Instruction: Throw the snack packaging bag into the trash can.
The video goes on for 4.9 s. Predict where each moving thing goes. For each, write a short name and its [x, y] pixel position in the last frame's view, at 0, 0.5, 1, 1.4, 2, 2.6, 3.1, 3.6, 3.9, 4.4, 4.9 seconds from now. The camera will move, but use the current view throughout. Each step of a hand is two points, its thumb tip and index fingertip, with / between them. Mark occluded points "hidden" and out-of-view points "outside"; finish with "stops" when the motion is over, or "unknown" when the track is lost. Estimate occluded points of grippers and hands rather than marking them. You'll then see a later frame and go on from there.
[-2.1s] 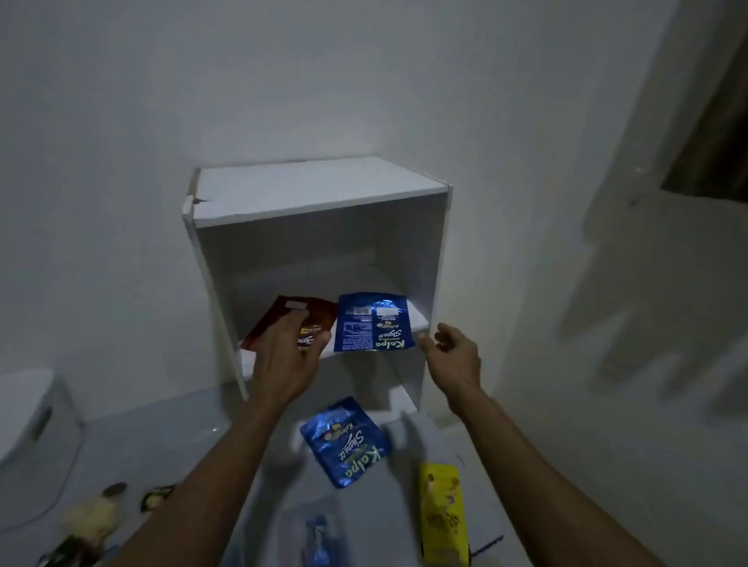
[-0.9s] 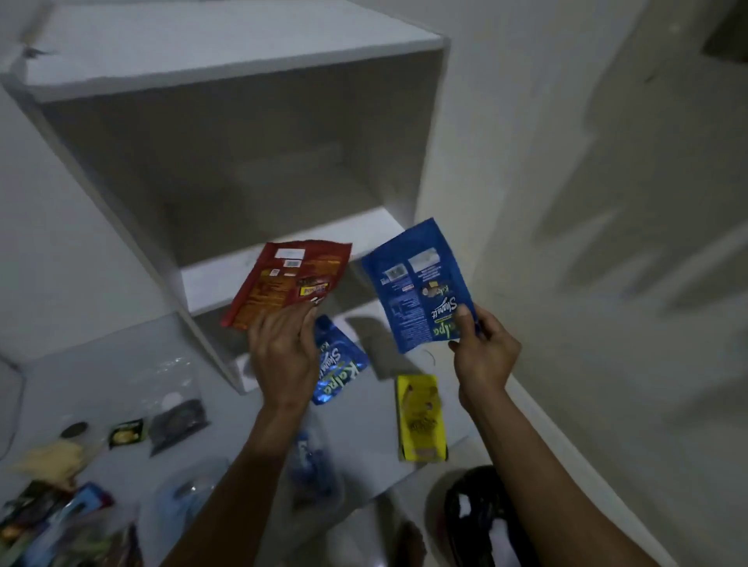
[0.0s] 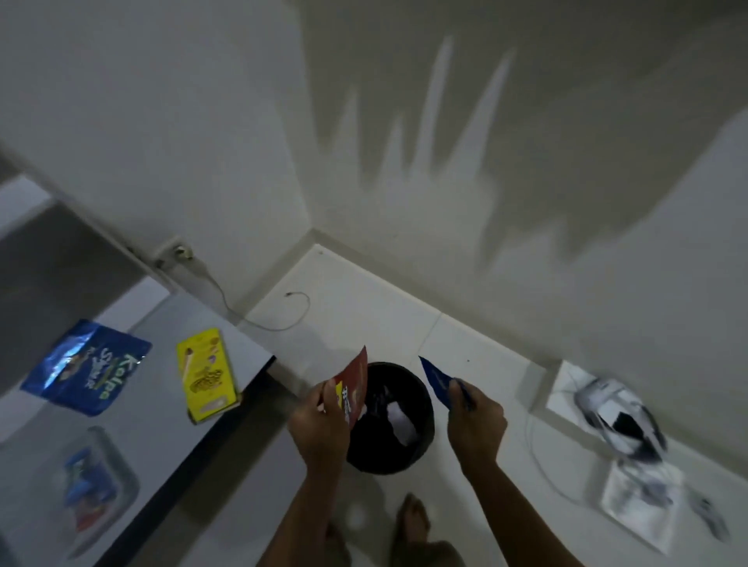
red snack pouch: [351, 388] [375, 404] [380, 417] stops
blue Kalpa snack pouch: [441, 382] [400, 415] [390, 421] [390, 421] [390, 421] [390, 421] [390, 421] [390, 421] [390, 421] [390, 421] hidden
blue Kalpa snack pouch: [88, 367] [88, 367] [88, 367] [88, 367] [88, 367] [100, 364] [124, 370] [132, 350] [184, 322] [334, 381] [365, 406]
yellow snack box: [207, 374] [207, 374] [207, 374] [207, 374] [207, 374] [222, 360] [231, 347] [242, 341] [282, 340] [404, 393] [413, 412]
left hand: [327, 380]/[334, 390] [359, 398]/[366, 413] [357, 390]/[351, 388] [243, 412]/[239, 409] [61, 484]/[55, 483] [84, 380]/[49, 397] [109, 371]/[57, 409] [39, 367]/[50, 375] [71, 348]/[80, 348] [263, 384]/[268, 386] [346, 384]/[346, 388]
right hand: [459, 384]/[450, 386] [413, 395]/[414, 394] [399, 386]/[409, 381] [335, 376]/[345, 367] [174, 422]/[222, 385] [166, 388]/[220, 341] [164, 359]/[210, 320] [155, 346]/[203, 315] [185, 359]/[227, 333] [337, 400]/[375, 390] [387, 389]/[406, 386]

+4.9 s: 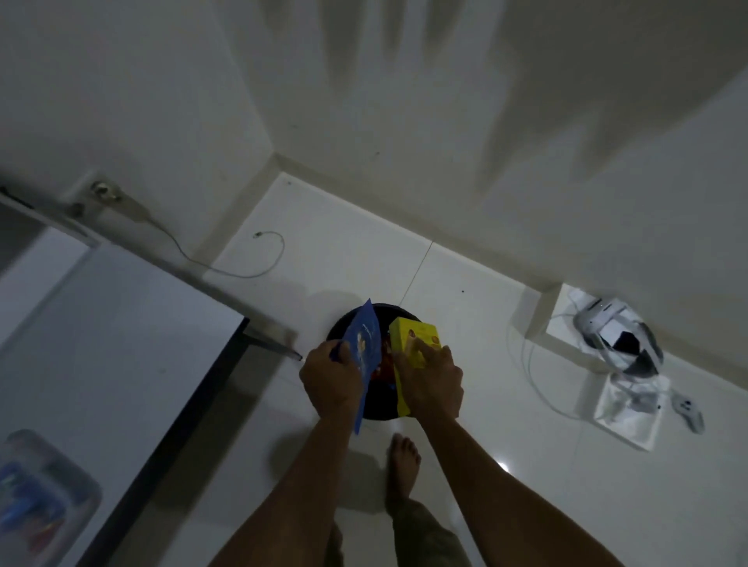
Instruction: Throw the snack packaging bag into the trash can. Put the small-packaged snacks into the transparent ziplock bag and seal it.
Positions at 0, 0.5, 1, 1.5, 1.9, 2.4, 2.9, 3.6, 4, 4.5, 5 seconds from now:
yellow snack box: [414, 354] [382, 371] [382, 371] [382, 371] [382, 371] [382, 371] [382, 371] hidden hidden hidden hidden
left hand: [344, 344]/[343, 348] [352, 332]/[338, 332] [214, 419]/[204, 416] outside outside outside outside outside unknown
right hand: [395, 346]/[415, 338] [392, 338]/[418, 322] [292, 367]/[311, 349] outside outside outside outside outside unknown

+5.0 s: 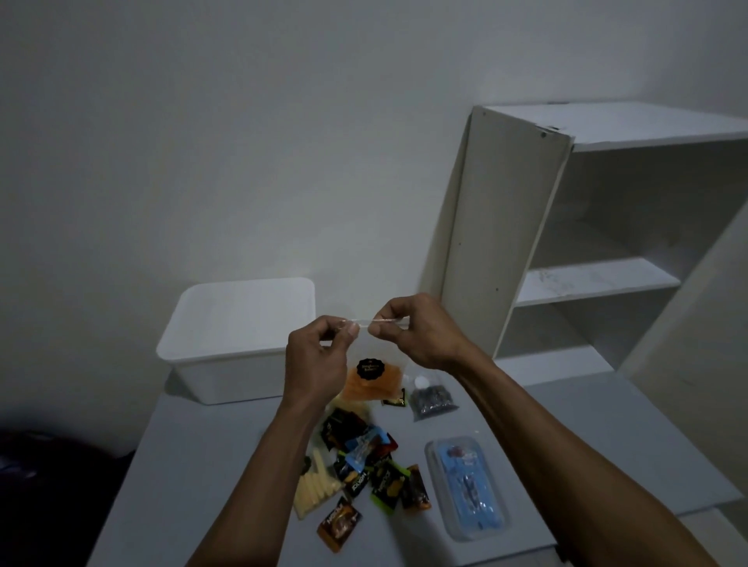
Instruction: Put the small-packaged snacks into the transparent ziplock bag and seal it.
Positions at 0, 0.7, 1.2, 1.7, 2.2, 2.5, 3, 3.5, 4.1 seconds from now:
ziplock bag of orange snacks: [370, 366] [356, 361] [364, 357] [365, 354] [358, 361] [354, 370] [355, 367] [348, 372] [348, 391]
left hand: [353, 325]/[356, 334] [331, 322]/[334, 329] [336, 319]/[338, 326] [340, 315]/[345, 320] [346, 321]/[347, 322] [356, 330]/[356, 332] [346, 327]/[354, 343] [341, 337]/[346, 347] [337, 348]/[341, 363]
right hand: [370, 324]/[374, 329] [368, 321]/[371, 323] [381, 316]/[384, 318] [381, 312]/[385, 318] [366, 313]/[369, 328] [363, 324]/[369, 338] [359, 331]/[361, 351] [358, 346]/[357, 363] [362, 353]/[358, 369]

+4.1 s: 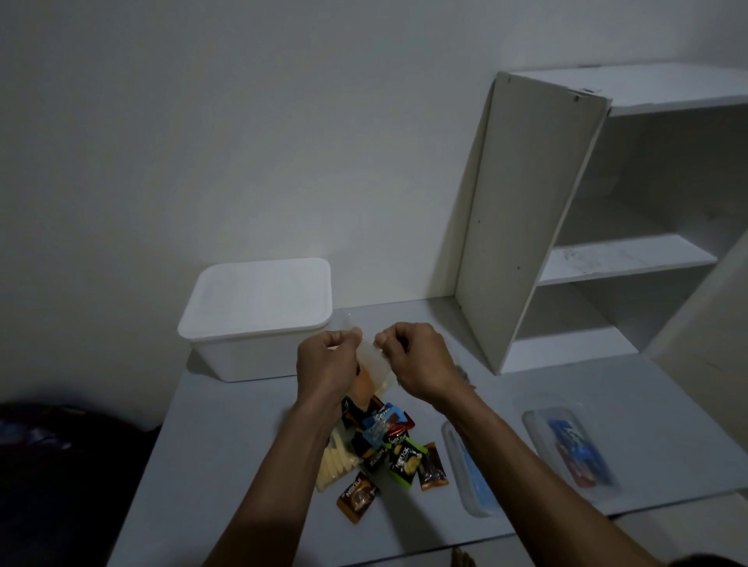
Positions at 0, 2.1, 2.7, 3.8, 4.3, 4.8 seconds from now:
ziplock bag of orange snacks: [367, 368] [374, 288] stops
ziplock bag of pale yellow sticks: [335, 457] [335, 457] [335, 457] [327, 441] [332, 405] [380, 390]
left hand: [356, 326]/[360, 341] [356, 271]/[353, 274] [353, 305]/[352, 309] [317, 438]/[312, 446] [316, 392]/[318, 391] [351, 355]/[352, 352]
right hand: [381, 331]/[377, 347] [389, 275]/[392, 276] [396, 313]/[400, 311] [337, 431]/[339, 417] [345, 405]/[346, 387] [393, 352]/[392, 357]

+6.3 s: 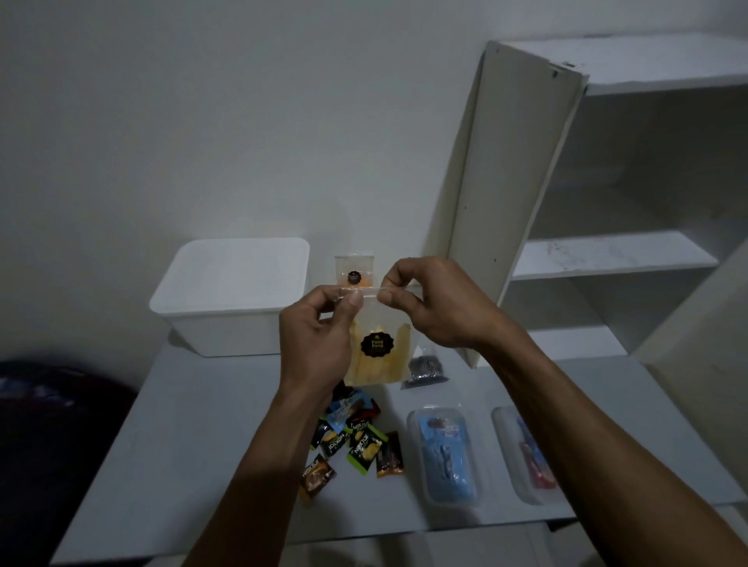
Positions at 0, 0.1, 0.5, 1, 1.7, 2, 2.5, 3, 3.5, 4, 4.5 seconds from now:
ziplock bag of pale yellow sticks: [378, 340] [383, 339] [391, 335] [396, 330] [387, 333] [375, 329] [366, 326] [368, 331] [366, 324] [350, 344] [323, 335]
left hand: [355, 291]/[360, 293] [365, 292]/[369, 294] [373, 291]/[376, 289] [372, 285]/[376, 283] [365, 283]/[370, 285] [364, 280]/[358, 279] [354, 284]/[360, 304] [361, 291]/[370, 301] [360, 294]/[378, 307] [338, 282]/[342, 283] [299, 288]/[299, 289]
right hand: [378, 289]/[384, 296] [382, 289]/[387, 295] [400, 285]/[403, 291] [415, 280]/[422, 285] [398, 268]/[397, 291] [381, 283]/[388, 304] [371, 287]/[374, 311] [374, 293]/[370, 311] [379, 299]/[376, 319] [371, 303]/[380, 318] [362, 300]/[362, 308]

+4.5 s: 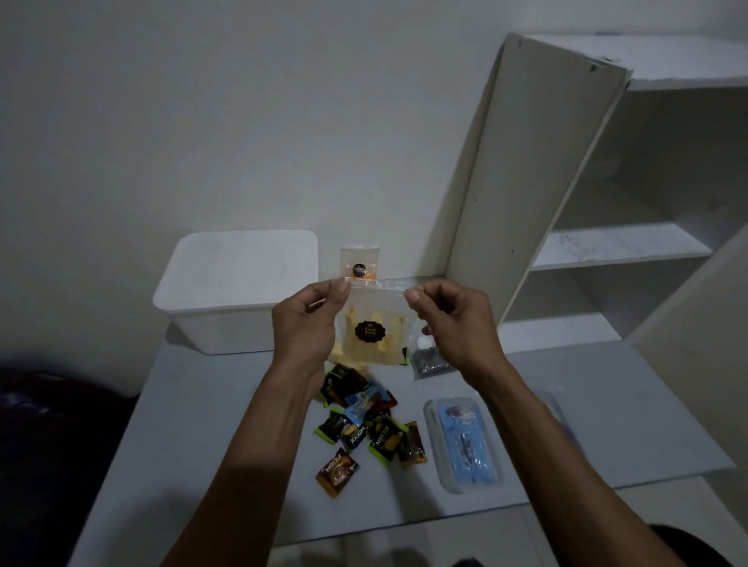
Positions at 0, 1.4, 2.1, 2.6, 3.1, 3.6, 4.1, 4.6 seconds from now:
ziplock bag of pale yellow sticks: [373, 327] [409, 265] [407, 263] [407, 263] [407, 263] [407, 263] hidden hidden
ziplock bag of yellow wafer pieces: [348, 361] [348, 361] [348, 361] [365, 360] [377, 319] [374, 319] [367, 322] [369, 324]
left hand: [346, 280]/[347, 282] [396, 249]/[396, 248] [376, 275]/[369, 277] [355, 324]/[348, 326] [361, 291]/[362, 297] [337, 269]/[339, 267] [341, 269]/[347, 272] [334, 266]/[343, 270]
right hand: [412, 292]/[410, 300] [426, 250]/[428, 253] [404, 285]/[405, 285] [386, 327]/[392, 312] [405, 277]/[408, 276] [413, 278]/[415, 284] [359, 276]/[366, 269] [344, 268]/[349, 269]

